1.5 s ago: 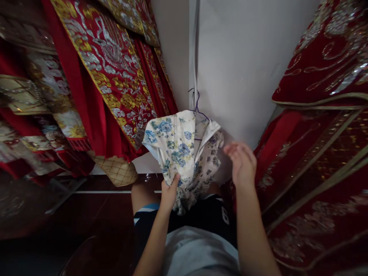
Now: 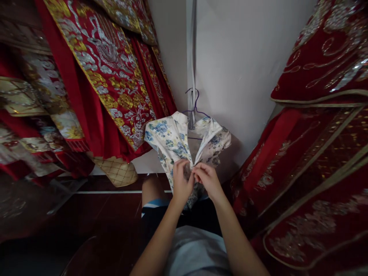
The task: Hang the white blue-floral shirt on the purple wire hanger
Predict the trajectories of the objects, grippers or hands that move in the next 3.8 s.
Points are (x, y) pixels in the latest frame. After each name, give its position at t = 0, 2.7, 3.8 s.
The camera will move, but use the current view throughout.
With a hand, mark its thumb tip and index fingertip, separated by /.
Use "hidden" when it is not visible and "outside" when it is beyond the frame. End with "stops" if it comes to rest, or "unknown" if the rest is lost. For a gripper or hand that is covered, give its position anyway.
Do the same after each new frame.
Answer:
white blue-floral shirt: (187, 152) (191, 189) (182, 163)
left hand: (190, 171)/(188, 165) (191, 158)/(192, 159) (162, 139)/(157, 144)

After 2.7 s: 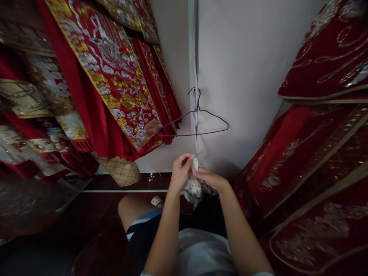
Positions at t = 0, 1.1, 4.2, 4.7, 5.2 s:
white blue-floral shirt: (194, 189) (186, 163) hidden hidden (186, 154)
purple wire hanger: (195, 123) (195, 123) hidden hidden (184, 121)
left hand: (194, 157)/(195, 159) (165, 138)/(160, 144) unknown

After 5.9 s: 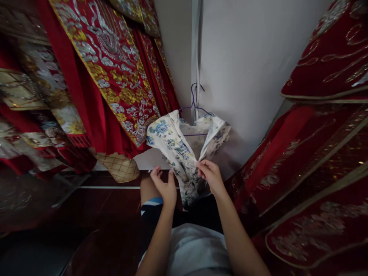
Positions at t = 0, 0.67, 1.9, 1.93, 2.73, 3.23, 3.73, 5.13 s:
white blue-floral shirt: (189, 152) (186, 150) (193, 157) (194, 158) (204, 186) (186, 163) (189, 161) (205, 150)
purple wire hanger: (194, 120) (194, 120) (194, 120) (194, 120) (194, 120) (194, 120) (194, 120) (198, 112)
left hand: (172, 170)/(164, 166) (194, 172)/(194, 174) unknown
right hand: (197, 162)/(200, 169) (199, 118)/(199, 122) (198, 158)/(199, 163) (200, 159)/(201, 164) (205, 164)/(208, 162) (198, 130)/(201, 137) (203, 133)/(209, 140) (233, 122)/(227, 128)

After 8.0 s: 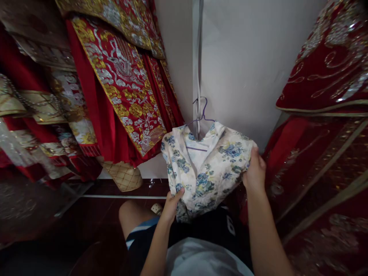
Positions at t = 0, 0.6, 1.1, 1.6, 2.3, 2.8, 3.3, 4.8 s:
white blue-floral shirt: (204, 167) (199, 164) (197, 163) (198, 158) (198, 167) (192, 162) (205, 174) (195, 175)
left hand: (183, 188)/(183, 183) (194, 193)/(193, 187) (189, 187)/(176, 176) (202, 189)/(204, 189) (204, 137)/(207, 136) (152, 131)/(163, 132) (179, 162)/(181, 165) (171, 163)/(168, 163)
right hand: (255, 148)/(246, 147) (202, 176)/(206, 185) (204, 177)/(206, 184) (207, 153)/(207, 157) (207, 138)/(206, 143) (202, 164)/(204, 169) (218, 166)/(219, 172) (203, 141)/(202, 145)

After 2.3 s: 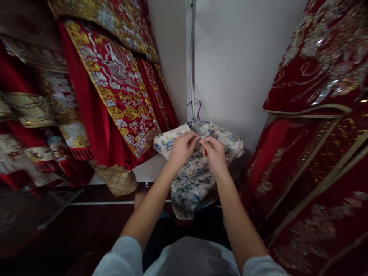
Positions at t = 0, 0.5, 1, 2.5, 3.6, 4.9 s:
white blue-floral shirt: (194, 167) (188, 163) (200, 175) (191, 175) (189, 176) (199, 165)
left hand: (200, 139)/(202, 138) (148, 133)/(159, 134) (175, 164)/(178, 167) (167, 165)/(164, 165) (182, 134)/(183, 130) (175, 131)/(175, 126)
right hand: (202, 139)/(201, 144) (198, 165)/(199, 169) (213, 167)/(214, 172) (198, 142)/(197, 146) (206, 151)/(208, 154) (247, 134)/(230, 136)

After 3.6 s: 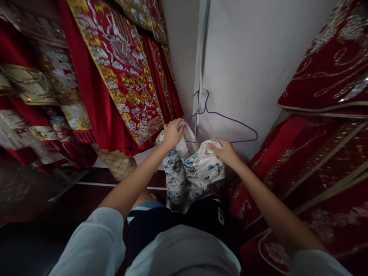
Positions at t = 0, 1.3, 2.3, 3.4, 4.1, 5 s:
white blue-floral shirt: (189, 169) (199, 159) hidden (188, 153) (185, 155) (190, 152)
purple wire hanger: (210, 126) (202, 119) hidden (195, 116) (197, 108) (197, 108)
left hand: (185, 125)/(186, 122) (178, 122)/(178, 116) unknown
right hand: (208, 146)/(210, 148) (254, 131)/(235, 132) (216, 168)/(218, 149) (240, 129)/(237, 128) (192, 170)/(195, 174) (190, 169)/(195, 176)

